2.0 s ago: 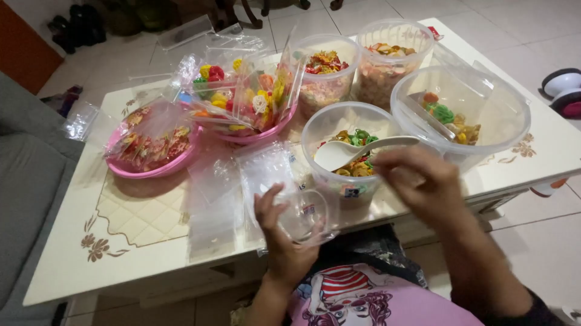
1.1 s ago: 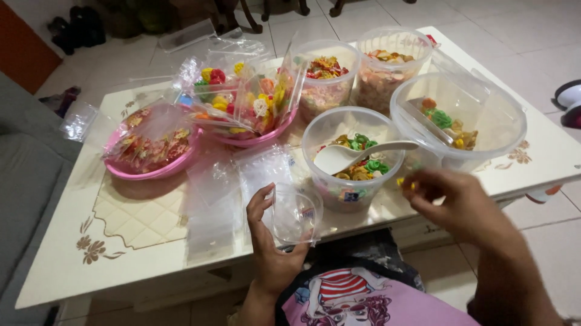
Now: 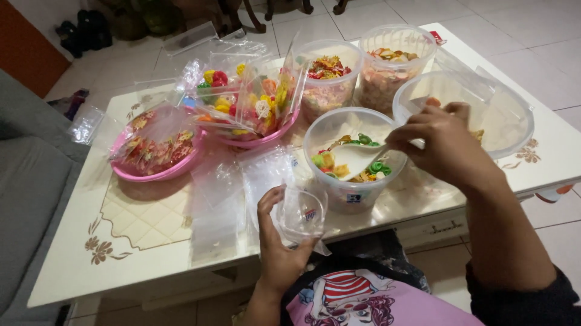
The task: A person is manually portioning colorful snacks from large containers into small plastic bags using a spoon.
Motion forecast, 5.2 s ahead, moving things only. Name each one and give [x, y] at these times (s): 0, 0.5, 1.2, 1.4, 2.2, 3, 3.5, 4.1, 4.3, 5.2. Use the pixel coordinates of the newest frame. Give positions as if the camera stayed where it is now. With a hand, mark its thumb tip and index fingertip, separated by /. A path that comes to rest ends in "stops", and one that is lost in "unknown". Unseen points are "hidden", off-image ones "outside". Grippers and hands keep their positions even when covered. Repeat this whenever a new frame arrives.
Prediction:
white plastic spoon: [365, 157] [357, 148] [357, 159] [361, 153] [349, 142] [356, 149] [349, 157] [357, 143] [344, 154] [344, 163]
left hand: [320, 229]/[283, 194] [327, 221]/[294, 191] stops
right hand: [392, 149]/[387, 143] [403, 145]/[403, 138] [382, 149]/[380, 147] [396, 146]/[395, 139] [397, 142]/[397, 142] [391, 145]/[390, 138] [390, 154]/[390, 148] [379, 135]/[375, 132] [367, 146]/[364, 145] [381, 161]/[381, 153]

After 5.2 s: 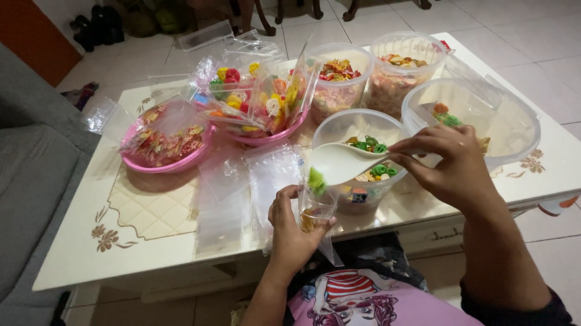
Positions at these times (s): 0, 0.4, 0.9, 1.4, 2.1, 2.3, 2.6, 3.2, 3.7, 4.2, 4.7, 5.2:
white plastic spoon: [354, 162] [357, 147] [364, 162] [373, 145] [346, 165] [343, 163] [341, 161] [341, 160] [374, 146] [360, 163] [364, 154] [355, 165]
right hand: [391, 162]/[391, 154] [397, 150]/[400, 142] [390, 158]/[388, 152] [411, 147]/[413, 139] [384, 168]/[385, 162] [380, 166]/[380, 160] [378, 162]/[378, 159] [379, 161]/[381, 158] [405, 144]/[403, 142] [385, 159]/[384, 156] [403, 154]/[404, 148] [394, 167]/[395, 156]

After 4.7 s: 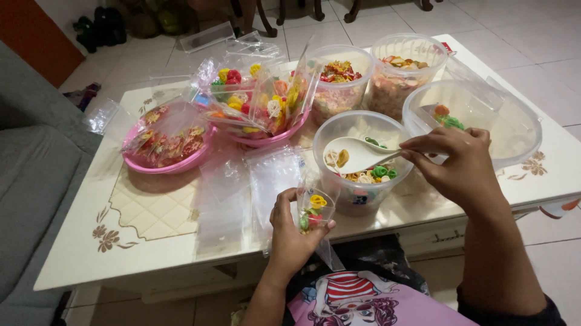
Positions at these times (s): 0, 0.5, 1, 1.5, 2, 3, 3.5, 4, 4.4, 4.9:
white plastic spoon: [363, 156] [354, 167] [354, 166] [360, 144] [367, 167] [367, 167] [367, 167] [367, 167] [367, 167] [370, 152]
small clear plastic bag: [315, 217] [314, 218] [315, 218] [316, 218] [303, 219] [314, 239] [320, 241] [305, 232] [305, 226] [304, 219]
left hand: [331, 225]/[303, 194] [331, 224]/[303, 193] [332, 225]/[303, 194] [332, 226]/[303, 194] [307, 237]/[266, 189] [317, 264]/[283, 217] [335, 268]/[308, 227] [322, 258]/[291, 214] [325, 243]/[295, 205] [321, 237]/[294, 201]
right hand: [402, 156]/[403, 149] [393, 169]/[394, 158] [395, 166]/[394, 160] [400, 141]/[404, 145] [357, 217]/[356, 215] [351, 216]/[347, 223] [335, 221]/[341, 208] [345, 212]/[329, 220] [367, 186]/[367, 179] [384, 152]/[396, 152]

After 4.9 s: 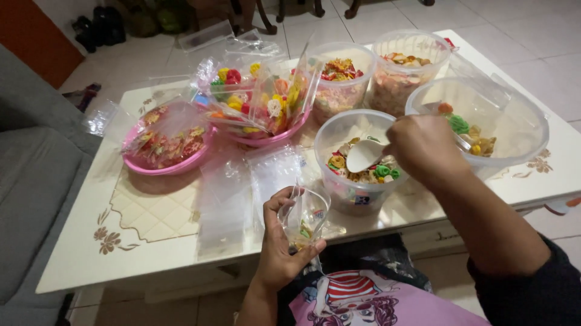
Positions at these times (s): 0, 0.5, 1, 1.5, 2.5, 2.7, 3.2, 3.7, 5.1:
white plastic spoon: [370, 154] [351, 149] [350, 155] [338, 162] [352, 164] [356, 167] [369, 154] [375, 137] hidden
small clear plastic bag: [304, 223] [302, 221] [316, 231] [318, 233] [317, 235] [314, 236] [318, 235] [322, 233] [322, 237]
left hand: [321, 241]/[294, 204] [319, 237]/[292, 202] [334, 233]/[306, 199] [332, 235]/[309, 197] [330, 234]/[307, 200] [328, 236]/[305, 201] [330, 233]/[311, 199] [335, 229]/[316, 197] [334, 237]/[317, 205]
right hand: [385, 153]/[398, 152] [374, 152]/[380, 144] [390, 165]/[398, 156] [373, 172]/[384, 164] [376, 158]/[370, 165] [378, 164]/[383, 168] [406, 158]/[408, 155] [404, 144]/[409, 142] [364, 141]/[360, 153]

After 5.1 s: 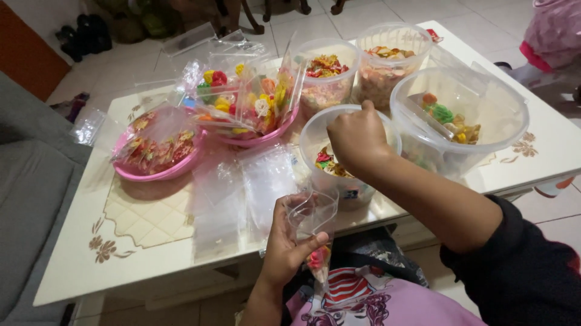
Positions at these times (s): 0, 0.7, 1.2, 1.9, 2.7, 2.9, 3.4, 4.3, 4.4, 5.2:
white plastic spoon: hidden [351, 134] [348, 157] stops
small clear plastic bag: [313, 234] [317, 235] [318, 234] [302, 240] [320, 209] [322, 208] [326, 205] [327, 221] [326, 233] [302, 242]
left hand: [325, 233]/[307, 202] [330, 235]/[311, 204] [329, 225]/[309, 196] [262, 240]/[277, 175] [328, 220]/[317, 207] [335, 227]/[322, 201] [334, 225]/[315, 204] [331, 228]/[323, 226] [327, 245]/[322, 209] [315, 254]/[313, 200]
right hand: [352, 136]/[349, 148] [371, 138]/[378, 135] [390, 164]/[395, 162] [350, 269]/[324, 206] [340, 236]/[328, 203] [344, 226]/[340, 209] [343, 228]/[335, 211] [342, 234]/[330, 216] [344, 235]/[340, 231] [371, 180]/[367, 172]

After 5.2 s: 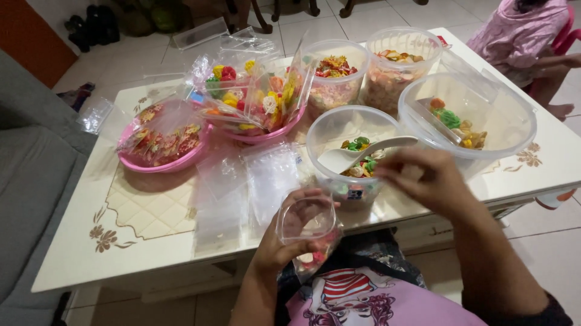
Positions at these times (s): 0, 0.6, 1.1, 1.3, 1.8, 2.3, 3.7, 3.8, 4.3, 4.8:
white plastic spoon: [357, 155] [376, 133] [368, 144] [365, 145] [364, 141] [350, 166] [362, 166] [358, 166] [367, 152] [372, 142]
left hand: [322, 248]/[321, 195] [321, 234]/[313, 190] [325, 237]/[319, 194] [318, 235]/[312, 193] [327, 222]/[320, 189] [329, 228]/[329, 195] [324, 228]/[323, 196] [325, 228]/[324, 196] [326, 229]/[325, 196] [328, 232]/[328, 198]
right hand: [378, 179]/[375, 170] [419, 129]/[404, 121] [387, 123]/[394, 125] [407, 137]/[393, 141] [404, 149]/[400, 141] [403, 165]/[395, 158] [390, 162]/[381, 162] [382, 163]/[374, 164] [414, 151]/[411, 140] [419, 148]/[414, 148]

